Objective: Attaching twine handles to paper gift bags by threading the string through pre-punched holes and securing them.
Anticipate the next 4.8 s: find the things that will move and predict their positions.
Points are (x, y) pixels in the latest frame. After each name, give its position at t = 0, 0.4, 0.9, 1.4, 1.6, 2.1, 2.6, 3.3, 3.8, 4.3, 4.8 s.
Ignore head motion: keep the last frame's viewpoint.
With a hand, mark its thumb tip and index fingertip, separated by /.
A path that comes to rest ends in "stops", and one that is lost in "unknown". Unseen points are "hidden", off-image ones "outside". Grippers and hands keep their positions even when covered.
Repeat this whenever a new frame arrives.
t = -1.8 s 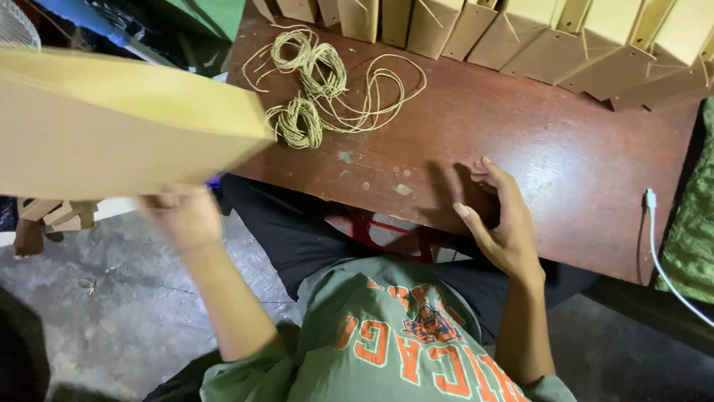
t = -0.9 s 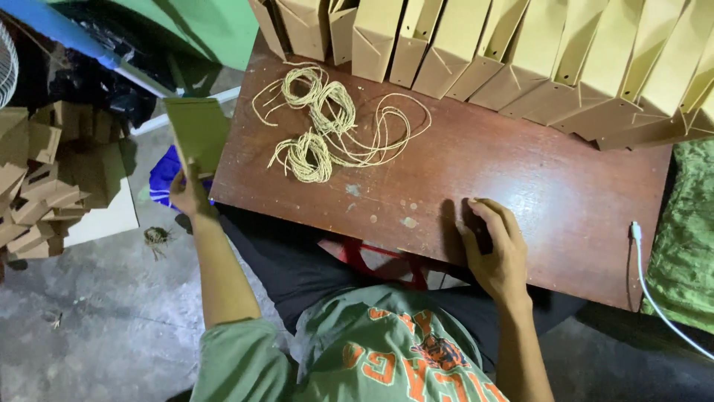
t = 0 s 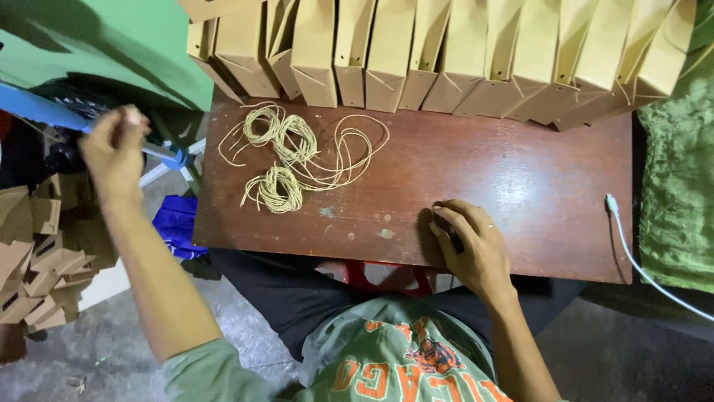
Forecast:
kraft paper gift bag with punched holes: hidden hidden hidden hidden hidden (514, 222) (559, 187) (517, 194) stops
single strand of twine: (346, 154) (346, 154) (346, 154) (346, 154) (346, 154) (346, 154) (346, 154) (332, 132) (367, 118) (423, 265) (482, 274)
right hand: (436, 227)/(437, 209) (433, 225)/(435, 206) (433, 220)/(433, 209) (435, 219)/(435, 212) (440, 220)/(440, 211) (606, 245)/(548, 188) (578, 229)/(628, 202) (545, 259)/(589, 207) (575, 276)/(653, 280) (498, 258)/(452, 268) (682, 312)/(630, 312)

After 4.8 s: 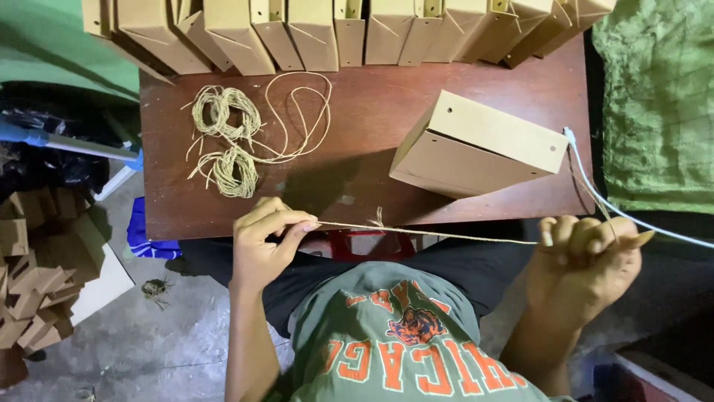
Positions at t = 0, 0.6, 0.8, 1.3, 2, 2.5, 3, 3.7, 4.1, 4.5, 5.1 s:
kraft paper gift bag with punched holes: (477, 147) (477, 147) (477, 147) (439, 137) (427, 190) (429, 199) (414, 196) (419, 194) (417, 196) (415, 197) (407, 165)
single strand of twine: (446, 234) (576, 257) (551, 183) (519, 169) (505, 169) (507, 170) (493, 202) (481, 194) (480, 198) (491, 196) (488, 195)
left hand: (312, 223)/(311, 218) (309, 204)/(304, 185) (403, 218)/(406, 198) (451, 224)/(413, 169) (386, 205)/(380, 193) (403, 221)/(392, 207) (394, 208)/(388, 199) (388, 195)/(401, 200) (392, 187)/(400, 201) (384, 204)/(354, 191) (372, 180)/(352, 179)
right hand: (646, 245)/(597, 252) outside (578, 154)/(590, 136) (448, 194)/(446, 190) (466, 217)/(500, 183) (459, 224)/(508, 194) (458, 202)/(474, 193) (467, 195)/(475, 193) (451, 190)/(458, 193) (481, 177)/(472, 169) (510, 194)/(543, 192)

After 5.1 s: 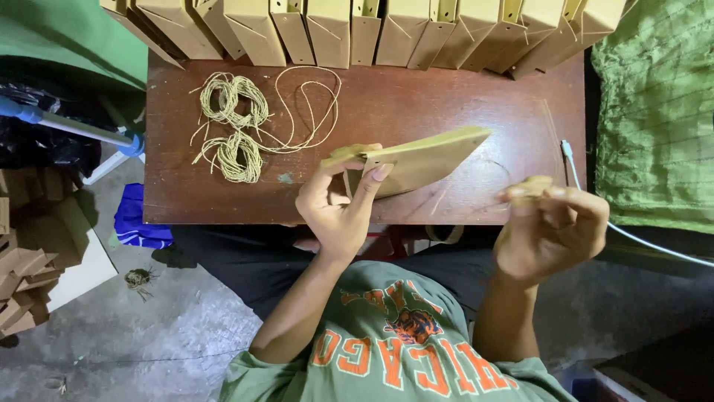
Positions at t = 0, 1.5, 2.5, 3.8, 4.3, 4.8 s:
kraft paper gift bag with punched holes: (418, 162) (428, 160) (431, 162) (434, 174) (296, 153) (304, 151)
single strand of twine: (502, 190) (436, 209) (426, 196) (431, 230) (425, 182) (473, 202)
left hand: (386, 172)/(367, 170) (392, 175)/(376, 176) (399, 185)/(384, 184) (392, 200)/(382, 195) (223, 154)/(223, 168) (229, 154)/(226, 173)
right hand: (520, 192)/(553, 191) (449, 205)/(443, 212) (434, 185)/(435, 204) (408, 205)/(403, 207) (600, 204)/(588, 228) (707, 253)/outside

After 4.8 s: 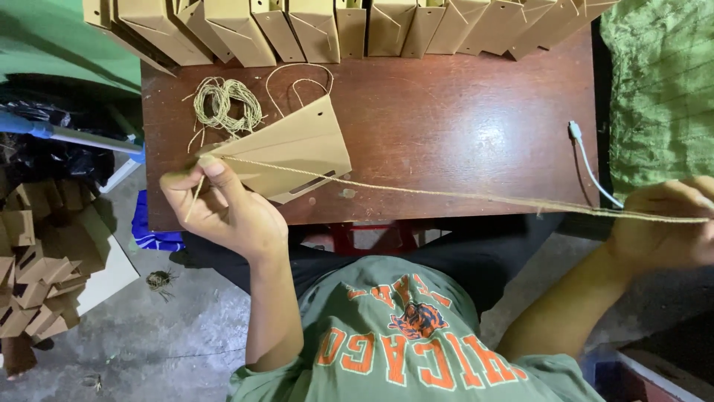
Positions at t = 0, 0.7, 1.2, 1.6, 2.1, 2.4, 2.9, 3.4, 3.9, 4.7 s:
kraft paper gift bag with punched holes: (288, 154) (397, 186) (408, 188) (409, 187) (392, 196) (378, 190) (383, 179) (398, 187) (415, 187) (403, 176)
single strand of twine: (469, 197) (397, 227) (378, 197) (413, 232) (429, 222) (442, 257) (374, 234) (393, 208) (396, 204) (371, 207)
left hand: (210, 163)/(210, 182) (339, 178)/(334, 188) (225, 179)/(224, 191) (141, 232)/(108, 183) (387, 216)/(395, 197) (338, 182)/(331, 166) (332, 181)/(325, 170) (349, 178)/(352, 183) (361, 184)/(363, 187) (346, 180)/(351, 183)
right hand: outside (455, 175)/(445, 155) (481, 154)/(463, 156) (471, 162)/(469, 158) (419, 210)/(425, 192) (435, 206)/(469, 180) (382, 213)/(384, 201) (394, 217)/(409, 220) (391, 211)/(405, 216) (377, 206)/(382, 215)

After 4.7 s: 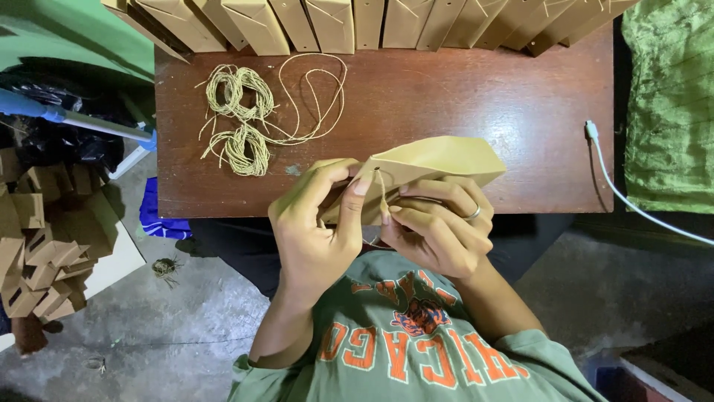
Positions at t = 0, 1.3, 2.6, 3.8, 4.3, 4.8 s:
kraft paper gift bag with punched holes: (418, 170) (397, 152) (411, 136) (371, 180) stops
single strand of twine: (384, 201) (396, 185) (425, 152) (416, 271) (401, 280) (377, 274)
left hand: (360, 172)/(365, 175) (401, 208)/(399, 192) (377, 192)/(387, 184) (420, 254)/(429, 237) (413, 259)/(405, 238) (395, 256)/(383, 253)
right hand: (390, 200)/(395, 209) (418, 202)/(447, 176) (482, 175)/(484, 171) (434, 233)/(437, 222) (436, 229)/(446, 230) (428, 248)/(423, 250)

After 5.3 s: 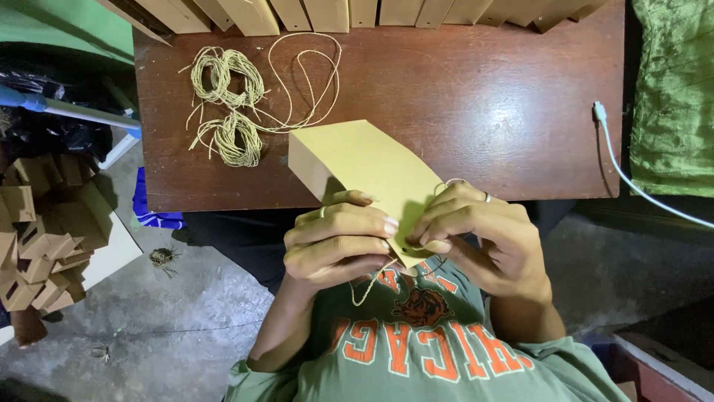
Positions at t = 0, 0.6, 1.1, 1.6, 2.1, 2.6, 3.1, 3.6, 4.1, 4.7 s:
kraft paper gift bag with punched holes: (370, 181) (367, 181) (367, 179) (377, 188) (411, 188) (454, 177) (469, 166) (462, 173) (461, 175) (469, 175)
single strand of twine: (377, 274) (382, 276) (391, 280) (390, 254) (400, 260) (446, 233) (450, 190) (435, 208) (429, 214) (436, 216)
left hand: (395, 257)/(388, 252) (398, 262)/(396, 248) (405, 259)/(397, 250) (360, 234)/(344, 231) (368, 221)/(341, 219) (385, 232)/(359, 229) (335, 219)/(312, 221) (309, 174)/(296, 178) (317, 160)/(320, 176) (341, 184)/(343, 191)
right hand: (428, 238)/(426, 245) (428, 237)/(426, 244) (422, 242)/(417, 247) (487, 198)/(482, 139) (458, 206)/(477, 151) (529, 166)/(512, 169) (543, 148)/(544, 145) (519, 169)/(527, 146) (521, 199)/(546, 189) (528, 196)/(542, 193)

